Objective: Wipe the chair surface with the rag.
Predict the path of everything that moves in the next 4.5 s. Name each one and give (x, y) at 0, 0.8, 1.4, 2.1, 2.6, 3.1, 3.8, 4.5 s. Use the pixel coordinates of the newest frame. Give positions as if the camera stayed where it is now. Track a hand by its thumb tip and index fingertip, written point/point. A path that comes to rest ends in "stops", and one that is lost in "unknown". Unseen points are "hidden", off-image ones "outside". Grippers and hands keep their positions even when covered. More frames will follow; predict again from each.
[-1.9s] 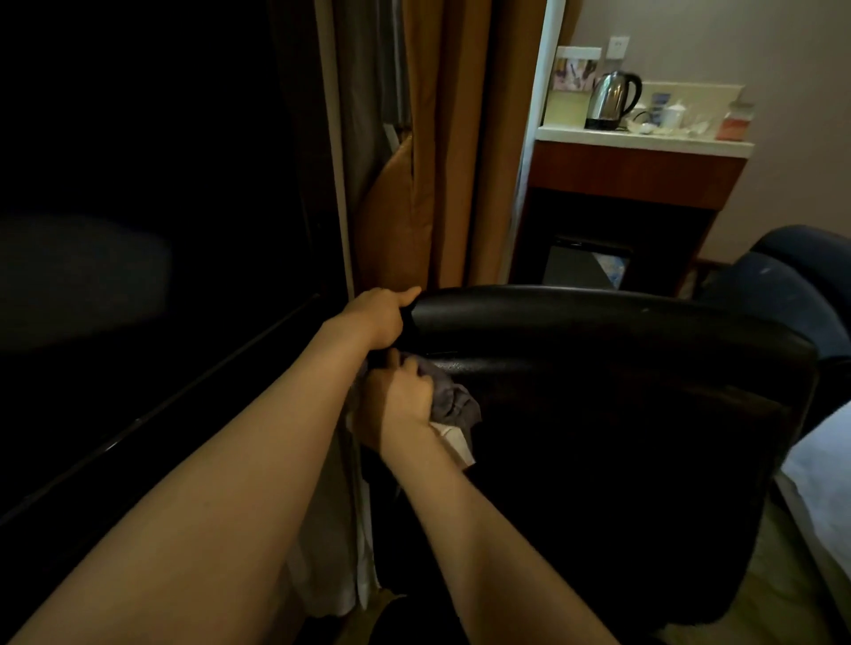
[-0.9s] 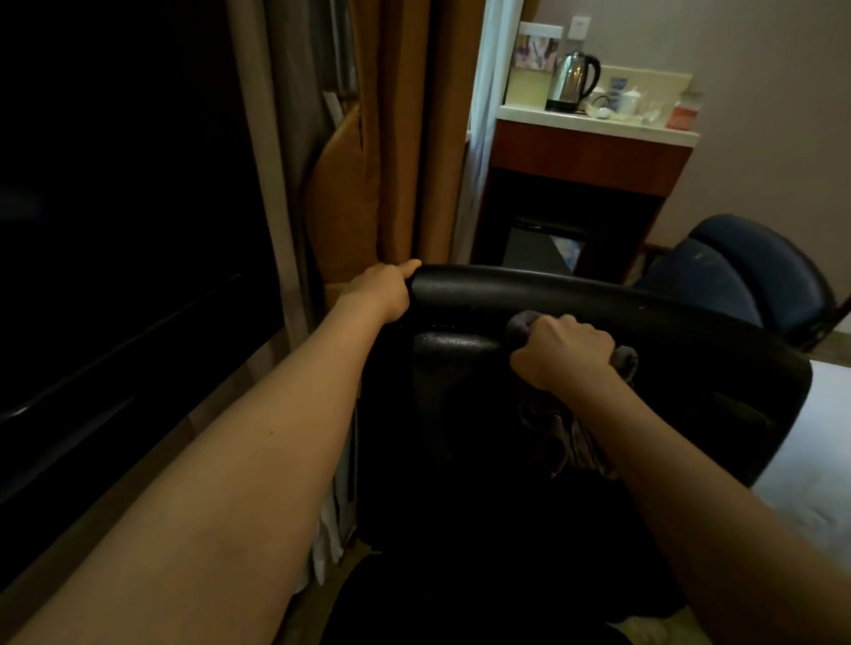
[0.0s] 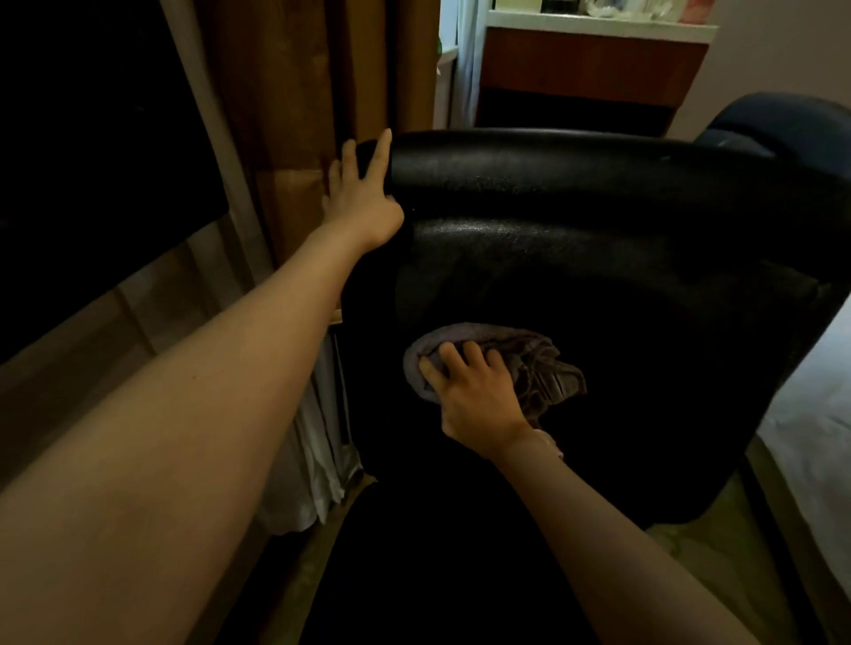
gray rag with white tag: (503, 366) (474, 463) (420, 291) (447, 438) (559, 332) (579, 462) (718, 425) outside
left hand: (387, 199)/(382, 129) (345, 340)/(358, 284) (357, 326)/(361, 308) (388, 450)/(388, 455) (499, 350)/(489, 338) (525, 448)/(517, 450) (644, 414)/(628, 396) (848, 321)/(817, 305)
right hand: (442, 413)/(431, 369) (423, 539)/(407, 481) (392, 345)/(375, 299) (417, 477)/(401, 456) (537, 376)/(531, 346) (567, 496)/(546, 465) (685, 474)/(678, 431) outside

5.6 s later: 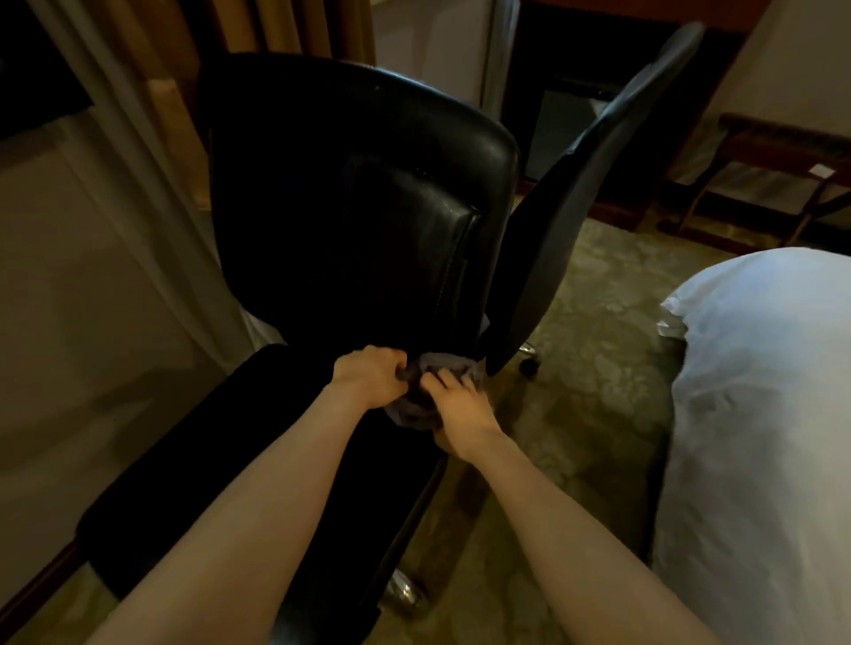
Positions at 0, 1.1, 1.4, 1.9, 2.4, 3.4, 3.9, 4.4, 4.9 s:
gray rag with white tag: (432, 386) (518, 229) (499, 136) (345, 11) (348, 66) (518, 151) (571, 184) (591, 265) (602, 263)
black leather office chair: (352, 246) (352, 246) (352, 246) (352, 246) (352, 246) (447, 316) (471, 318) (486, 316) (468, 321)
left hand: (408, 378)/(404, 374) (506, 209)/(501, 222) (452, 103)/(465, 121) outside/(294, 25) (314, 83)/(327, 97) (468, 176)/(499, 187) (535, 173)/(541, 221) (641, 275)/(641, 272) (588, 265)/(565, 278)
right hand: (443, 420)/(422, 379) (540, 265)/(510, 226) (533, 133)/(502, 106) (393, 10)/outside (377, 42)/(338, 48) (548, 105)/(506, 133) (599, 150)/(581, 157) (603, 279)/(601, 274) (587, 270)/(617, 237)

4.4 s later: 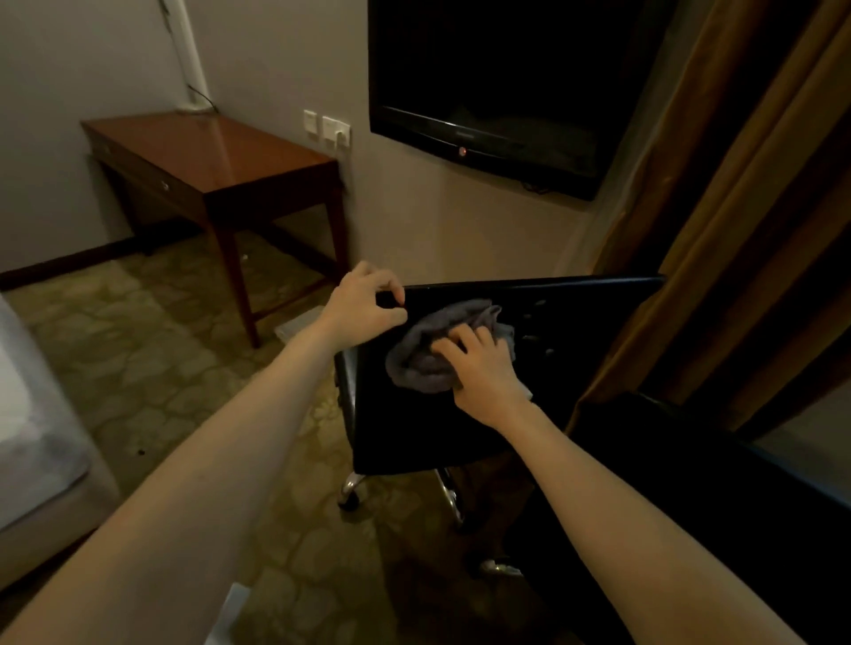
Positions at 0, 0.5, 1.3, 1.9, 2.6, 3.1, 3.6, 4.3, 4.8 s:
gray rag with white tag: (445, 346) (436, 335) (428, 336) (426, 342) (495, 321) (570, 305) (498, 357) (499, 359) (539, 375)
black leather office chair: (472, 386) (469, 377) (474, 407) (474, 407) (474, 407) (474, 407) (474, 407) (458, 436) (462, 440)
left hand: (405, 315)/(401, 306) (404, 280)/(406, 284) (384, 284)/(390, 261) (363, 298)/(368, 271) (442, 319)/(464, 293) (494, 313)/(515, 277) (461, 299)/(488, 270) (440, 314)/(435, 278) (464, 326)/(475, 300)
right hand: (456, 387)/(435, 345) (448, 354)/(443, 325) (423, 349)/(424, 323) (410, 361)/(409, 343) (469, 339)/(478, 319) (560, 320)/(580, 300) (482, 368)/(487, 354) (480, 371)/(479, 354) (527, 389)/(530, 367)

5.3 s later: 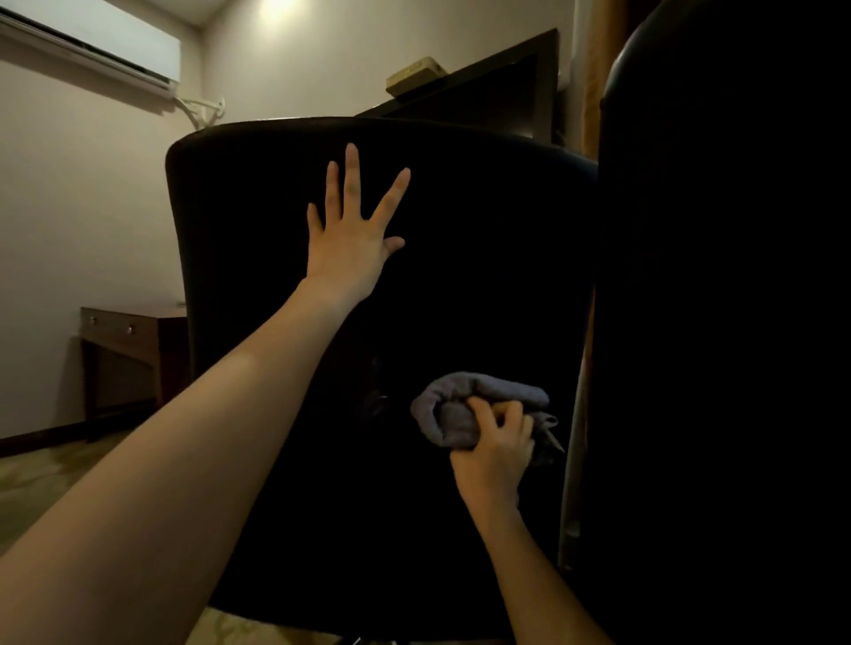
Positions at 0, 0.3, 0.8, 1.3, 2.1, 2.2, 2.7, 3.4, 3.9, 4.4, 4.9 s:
gray rag with white tag: (479, 410) (462, 359) (396, 367) (330, 178) (299, 376) (282, 311) (246, 321) (230, 374) (237, 479) (248, 399) (349, 486)
left hand: (401, 236)/(402, 162) (380, 237)/(398, 166) (261, 247)/(266, 194) (269, 237)/(243, 150) (221, 399)/(259, 366) (210, 345)/(241, 305) (201, 363)/(209, 317) (176, 419)/(191, 374) (199, 525)/(208, 488) (218, 445)/(218, 414) (306, 547)/(316, 496)
right hand: (459, 422)/(468, 396) (453, 374)/(449, 349) (384, 398)/(367, 367) (322, 232)/(318, 184) (287, 418)/(277, 375) (283, 355)/(266, 314) (271, 389)/(250, 333) (227, 415)/(221, 393) (242, 518)/(247, 500) (228, 434)/(226, 417) (377, 530)/(345, 497)

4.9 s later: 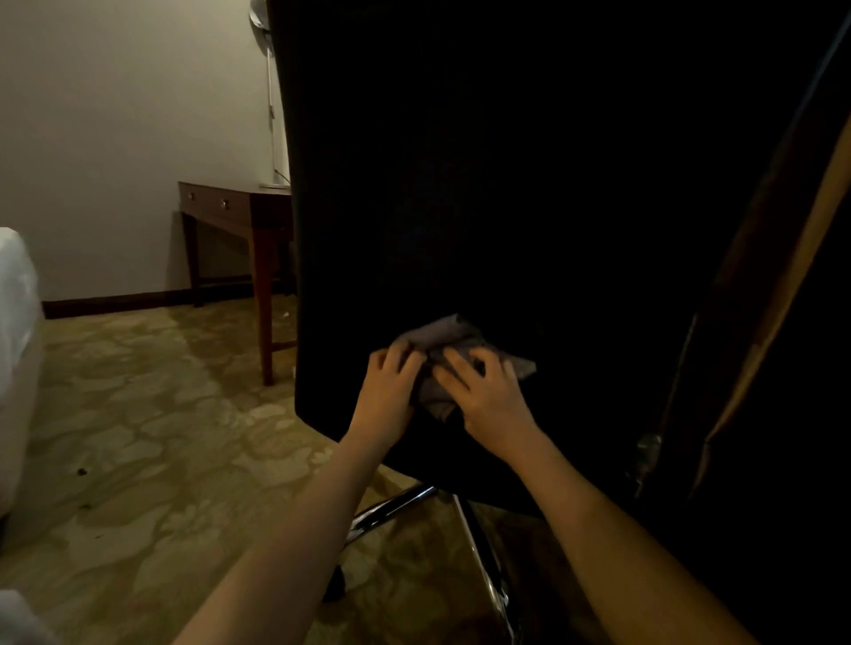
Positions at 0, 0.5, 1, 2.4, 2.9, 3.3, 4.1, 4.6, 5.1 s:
gray rag with white tag: (449, 356) (516, 276) (517, 437) (515, 486) (475, 415) (505, 302) (558, 297) (494, 259) (454, 269)
black leather office chair: (499, 233) (499, 233) (499, 233) (499, 233) (499, 233) (519, 231) (499, 229) (471, 227) (462, 231)
left hand: (406, 403)/(419, 361) (462, 317)/(468, 278) (462, 481)/(495, 440) (504, 475)/(504, 462) (474, 364)/(483, 363) (460, 212)/(444, 169) (482, 206)/(416, 200) (418, 201)/(381, 197) (386, 198)/(377, 207)
right hand: (473, 400)/(446, 366) (522, 302)/(499, 272) (521, 500)/(512, 442) (528, 493)/(522, 462) (476, 425)/(487, 382) (520, 295)/(537, 282) (583, 281)/(595, 272) (520, 234)/(530, 228) (469, 251)/(490, 233)

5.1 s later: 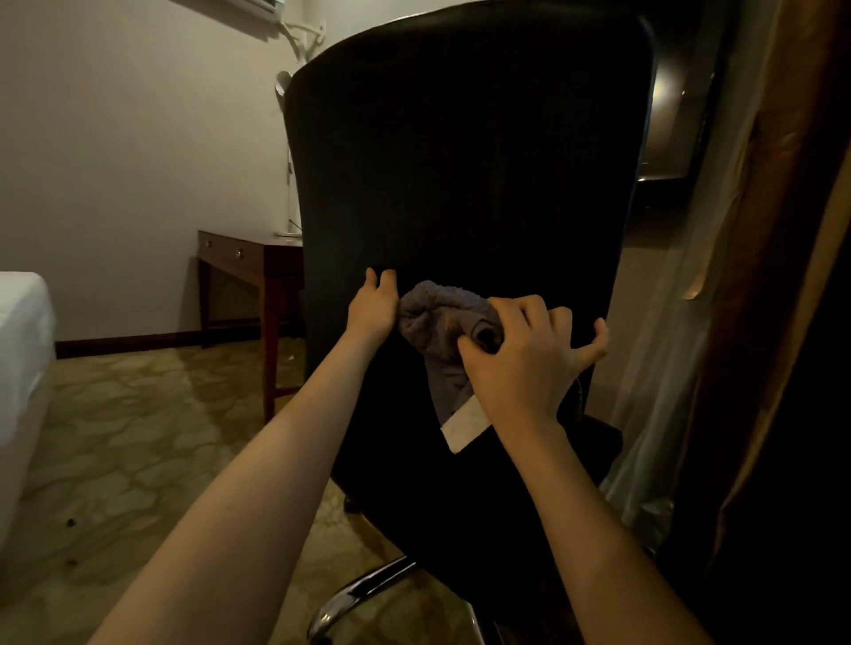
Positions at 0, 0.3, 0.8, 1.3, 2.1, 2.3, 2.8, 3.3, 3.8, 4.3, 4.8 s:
gray rag with white tag: (449, 343) (407, 306) (413, 278) (521, 192) outside outside hidden outside outside hidden hidden
black leather office chair: (459, 299) (411, 290) stops
black leather office chair: (798, 465) (798, 465) (798, 465) (798, 465) (798, 465) (798, 465) outside outside outside outside outside
left hand: (387, 268)/(378, 273) (360, 276)/(377, 291) (394, 253)/(407, 268) (495, 151)/(498, 198) (788, 101)/outside outside outside outside outside outside outside
right hand: (463, 327)/(484, 309) (419, 287)/(434, 266) (424, 288)/(446, 252) (560, 160)/(566, 157) outside outside unknown

